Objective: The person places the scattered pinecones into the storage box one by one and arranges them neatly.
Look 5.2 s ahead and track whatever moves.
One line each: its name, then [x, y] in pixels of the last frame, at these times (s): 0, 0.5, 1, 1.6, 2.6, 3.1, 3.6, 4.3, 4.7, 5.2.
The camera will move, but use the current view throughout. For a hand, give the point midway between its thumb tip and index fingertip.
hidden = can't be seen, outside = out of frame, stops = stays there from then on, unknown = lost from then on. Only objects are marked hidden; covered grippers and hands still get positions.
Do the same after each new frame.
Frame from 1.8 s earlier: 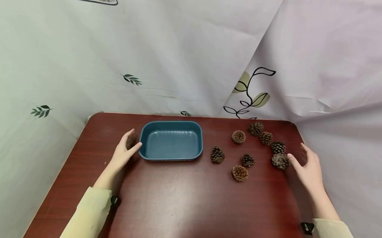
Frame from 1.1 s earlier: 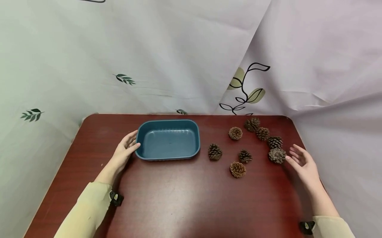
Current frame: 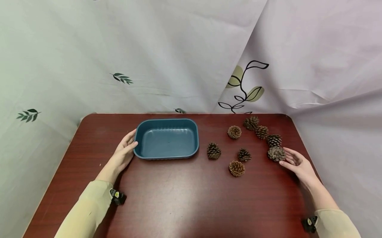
grey-brown pinecone: [276, 154] [276, 154] [276, 154] [267, 145] [234, 137] [215, 137] [198, 138] [175, 140] [166, 141] [156, 144]
right hand: [281, 155] [283, 158] [284, 157] [275, 147] [238, 138] [218, 136] [199, 137] [173, 139] [163, 139] [152, 144]

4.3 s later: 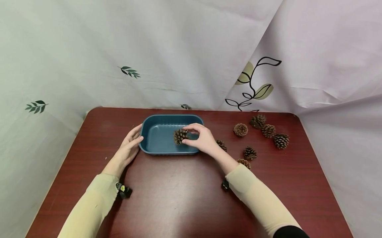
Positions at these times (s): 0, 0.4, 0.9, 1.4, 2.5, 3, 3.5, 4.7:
grey-brown pinecone: [181, 136] [172, 137] [163, 140] [158, 142] [153, 144] stops
right hand: [179, 135] [169, 136] [158, 140] [152, 143] [146, 146] [147, 142] [158, 135] [212, 132]

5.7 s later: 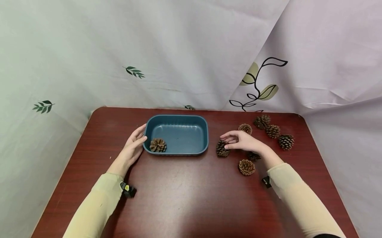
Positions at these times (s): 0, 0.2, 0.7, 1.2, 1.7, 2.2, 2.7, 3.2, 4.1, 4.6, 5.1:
brown conical pinecone: [223, 149] [223, 149] [223, 149] [223, 149] [222, 149] [220, 143] [217, 134] [206, 133] [186, 138] [179, 141] [175, 142]
right hand: [221, 143] [221, 143] [221, 145] [221, 145] [221, 145] [219, 139] [216, 130] [206, 130] [183, 135] [173, 139] [167, 142]

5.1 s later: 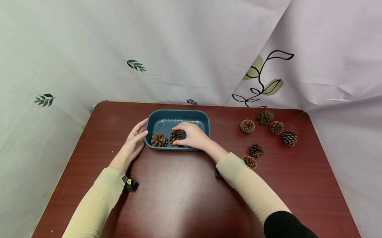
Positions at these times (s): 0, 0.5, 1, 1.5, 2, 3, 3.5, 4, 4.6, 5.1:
right hand: [168, 137] [165, 138] [163, 139] [164, 138] [171, 134] [197, 137] [218, 139] [236, 143] [246, 152] [246, 159]

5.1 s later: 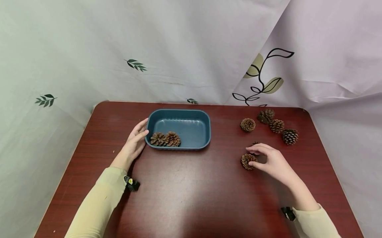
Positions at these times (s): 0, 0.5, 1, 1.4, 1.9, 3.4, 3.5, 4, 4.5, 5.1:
golden-brown round pinecone: [249, 161] [249, 161] [249, 160] [249, 160] [244, 158] [214, 140] [211, 139] [199, 136] [192, 135] [188, 138]
right hand: [247, 158] [245, 161] [244, 161] [243, 161] [240, 157] [211, 139] [208, 137] [195, 134] [186, 134] [181, 137]

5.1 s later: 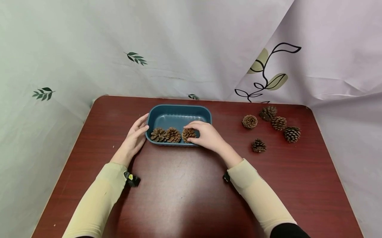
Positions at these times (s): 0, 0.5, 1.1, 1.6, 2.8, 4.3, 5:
right hand: [182, 134] [181, 135] [180, 137] [181, 135] [205, 126] [245, 134] [258, 134]

